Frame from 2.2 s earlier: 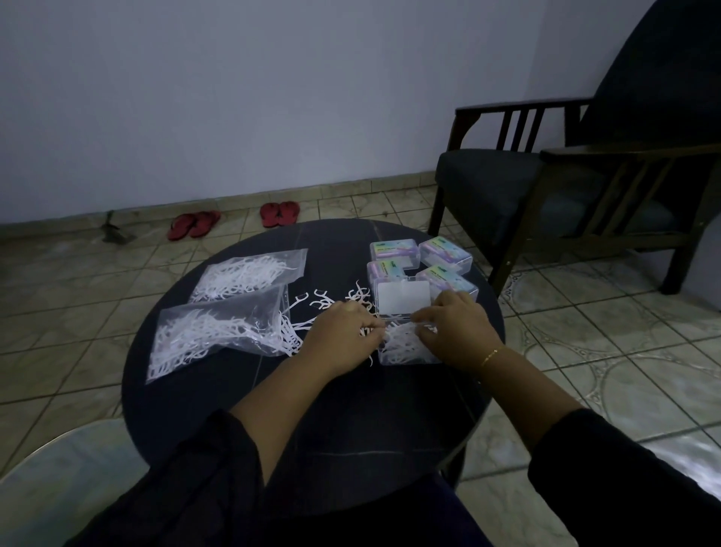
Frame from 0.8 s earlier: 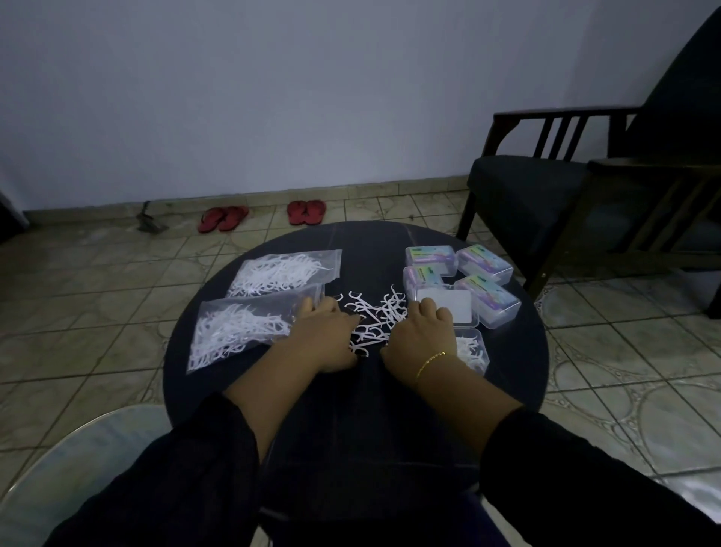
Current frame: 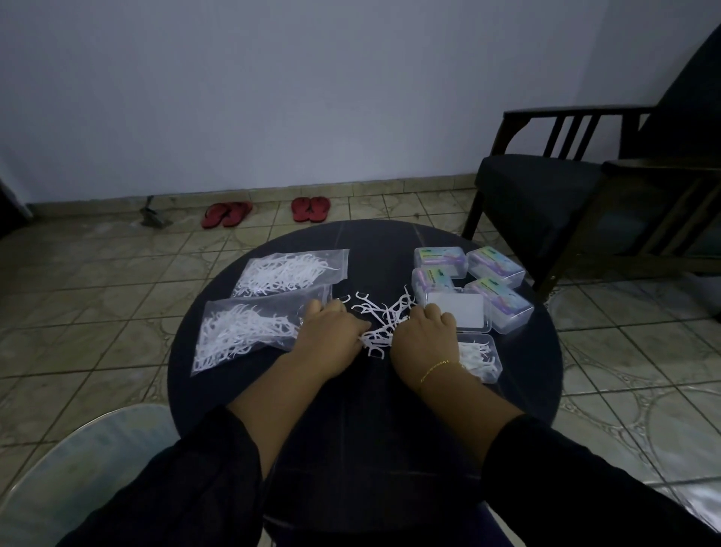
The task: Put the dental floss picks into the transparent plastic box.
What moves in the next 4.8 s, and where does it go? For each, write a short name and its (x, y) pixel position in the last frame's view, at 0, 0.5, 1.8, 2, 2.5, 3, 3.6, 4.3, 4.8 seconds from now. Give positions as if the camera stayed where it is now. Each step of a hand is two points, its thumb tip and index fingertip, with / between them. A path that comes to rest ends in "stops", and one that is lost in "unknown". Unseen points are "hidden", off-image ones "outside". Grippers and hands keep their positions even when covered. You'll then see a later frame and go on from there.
white dental floss pick: hidden (395, 342) (459, 338) (453, 334) (461, 340) hidden hidden hidden hidden
small bunch of white floss picks: (371, 335) (372, 340) (379, 333) (385, 332) (425, 300) (472, 330) (439, 335) (452, 340) (459, 340)
left hand: (367, 329)/(377, 313) (371, 336)/(375, 325) (370, 335)/(360, 334) (373, 326)/(365, 331) (419, 292)/(410, 300) (466, 325)/(451, 317) (412, 321)/(426, 313) (434, 328)/(446, 323) (449, 344)/(443, 331)
right hand: (401, 336)/(404, 332) (404, 334)/(409, 329) (448, 339)/(448, 334) (452, 339)/(451, 317) (476, 338)/(479, 318) (479, 344)/(482, 329) (480, 339)/(476, 315) (452, 346)/(465, 344) (473, 341)/(474, 338)

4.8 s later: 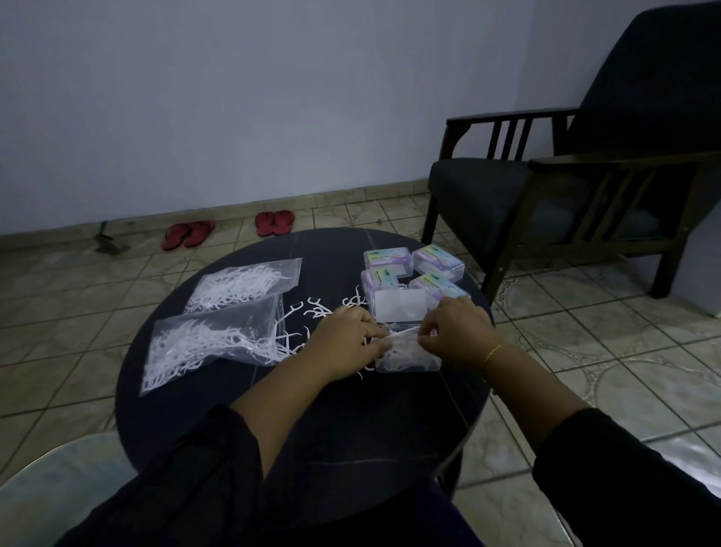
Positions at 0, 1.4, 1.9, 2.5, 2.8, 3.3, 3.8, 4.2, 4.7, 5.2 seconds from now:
white dental floss pick: hidden hidden (326, 346) (326, 337) (336, 323) (385, 315) (417, 326) (412, 330) (407, 336) hidden
white dental floss pick: hidden hidden (344, 349) (347, 340) (370, 329) (408, 329) (420, 335) hidden hidden hidden
left hand: (392, 338)/(389, 327) (325, 340)/(310, 326) (323, 343)/(320, 344) (321, 338)/(318, 329) (327, 321)/(323, 318) (379, 316)/(376, 309) (409, 327)/(410, 311) (398, 333)/(405, 326) (383, 334)/(395, 325) (360, 330)/(376, 317)
right hand: (413, 333)/(416, 330) (331, 354)/(359, 333) (351, 341)/(356, 334) (347, 330)/(361, 328) (369, 315)/(373, 324) (413, 331)/(415, 314) (433, 328)/(430, 314) (422, 325)/(415, 315) (430, 328)/(426, 321) (422, 320)/(422, 318)

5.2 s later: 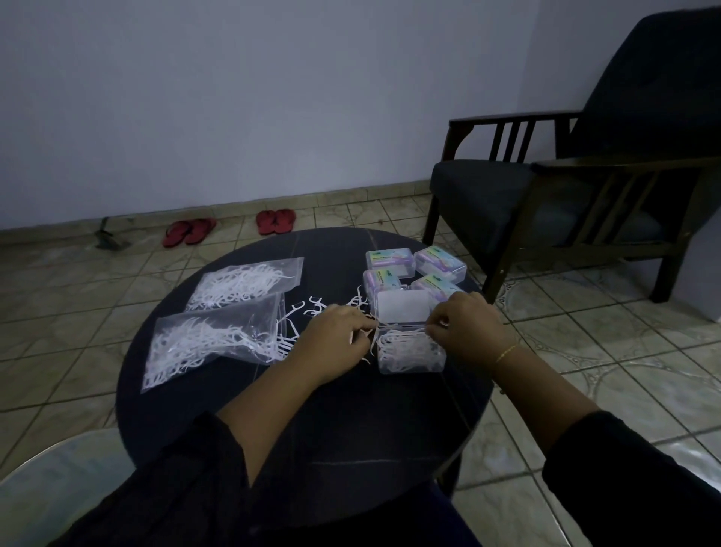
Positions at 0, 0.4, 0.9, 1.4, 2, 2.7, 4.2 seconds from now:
white dental floss pick: hidden hidden (311, 351) (311, 347) (321, 335) (371, 309) (408, 328)
white dental floss pick: hidden hidden hidden (335, 345) (352, 337) (437, 431) (437, 431)
left hand: (363, 330)/(378, 318) (304, 355)/(317, 325) (302, 347)/(308, 339) (298, 343)/(315, 333) (318, 332)/(317, 324) (375, 310)/(372, 306) (396, 342)/(401, 310)
right hand: (424, 322)/(424, 319) (348, 347)/(356, 330) (341, 344)/(346, 337) (344, 338)/(344, 335) (348, 323)/(358, 325) (409, 328)/(406, 323) (419, 325)/(402, 303)

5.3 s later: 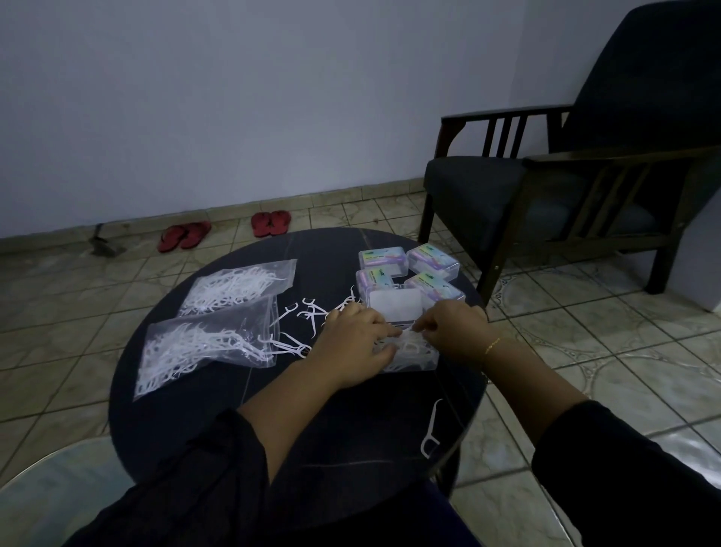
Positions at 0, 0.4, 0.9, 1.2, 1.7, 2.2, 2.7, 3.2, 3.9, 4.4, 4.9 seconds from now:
white dental floss pick: (431, 430) (431, 430) (431, 430) (431, 430) (431, 430) (431, 430) (431, 432) (401, 408) (396, 334) (404, 337) hidden
left hand: (399, 340)/(403, 323) (393, 342)/(398, 322) (407, 343)/(409, 315) (404, 344)/(406, 303) (399, 340)/(394, 306) (396, 333)/(392, 317) (399, 363)/(383, 319) (388, 363)/(373, 320) (380, 359)/(375, 328) (382, 357)/(368, 317) (414, 353)/(398, 324)
right hand: (423, 331)/(409, 325) (430, 326)/(420, 327) (421, 323)/(410, 318) (424, 319)/(413, 315) (416, 318)/(413, 313) (412, 322)/(410, 327) (432, 417)/(415, 406) (419, 402)/(424, 403) (410, 324)/(411, 323) (431, 329)/(429, 318) (418, 335)/(413, 331)

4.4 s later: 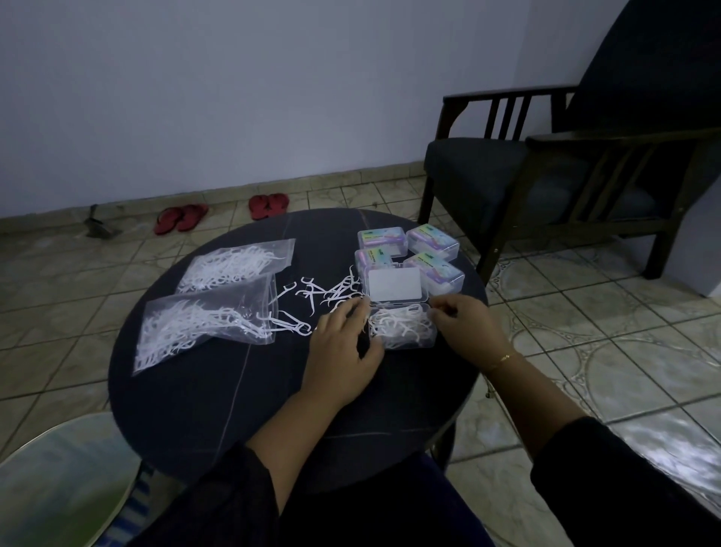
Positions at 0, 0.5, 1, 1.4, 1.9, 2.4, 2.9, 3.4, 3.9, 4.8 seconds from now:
left hand: (381, 335)/(367, 295) (413, 329)/(396, 303) (408, 315)/(395, 287) (407, 323)/(400, 298) (405, 319)/(396, 292) (388, 318)/(383, 292) (408, 332)/(397, 301) (386, 307)/(385, 311) (399, 333)/(402, 302) (390, 324)/(396, 293)
right hand: (430, 307)/(428, 297) (416, 313)/(411, 309) (427, 308)/(419, 297) (413, 325)/(419, 300) (419, 311)/(419, 300) (409, 326)/(417, 310) (418, 309)/(421, 312) (420, 301)/(416, 302) (407, 332)/(418, 303) (412, 313)/(419, 303)

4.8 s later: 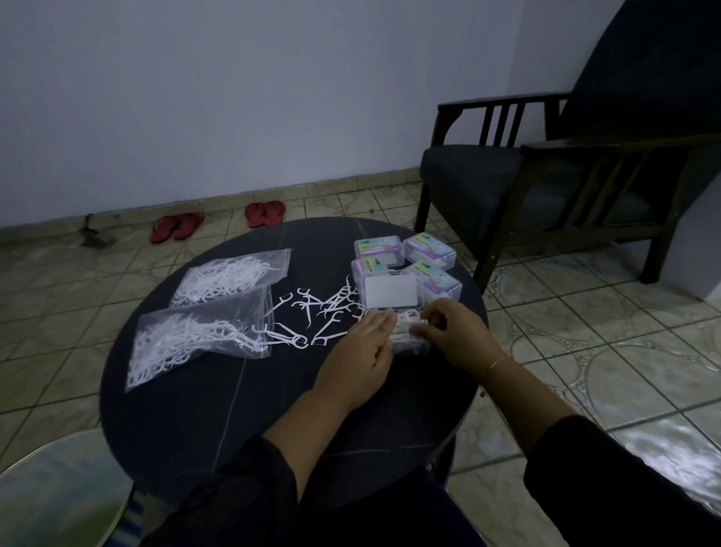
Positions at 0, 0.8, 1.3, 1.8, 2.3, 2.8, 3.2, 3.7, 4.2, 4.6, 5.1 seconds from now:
left hand: (388, 336)/(394, 304) (387, 345)/(402, 330) (389, 344)/(402, 323) (388, 344)/(398, 326) (388, 345)/(394, 315) (391, 335)/(383, 297) (397, 323)/(400, 285) (407, 353)/(363, 280) (378, 343)/(355, 326) (389, 342)/(368, 325) (385, 339)/(356, 299)
right hand: (410, 324)/(417, 313) (422, 321)/(418, 317) (427, 324)/(420, 311) (420, 326)/(411, 324) (416, 320)/(413, 316) (418, 316)/(412, 307) (411, 314)/(404, 303) (422, 287)/(420, 274) (400, 314)/(405, 289) (400, 319)/(403, 302) (431, 295)/(428, 283)

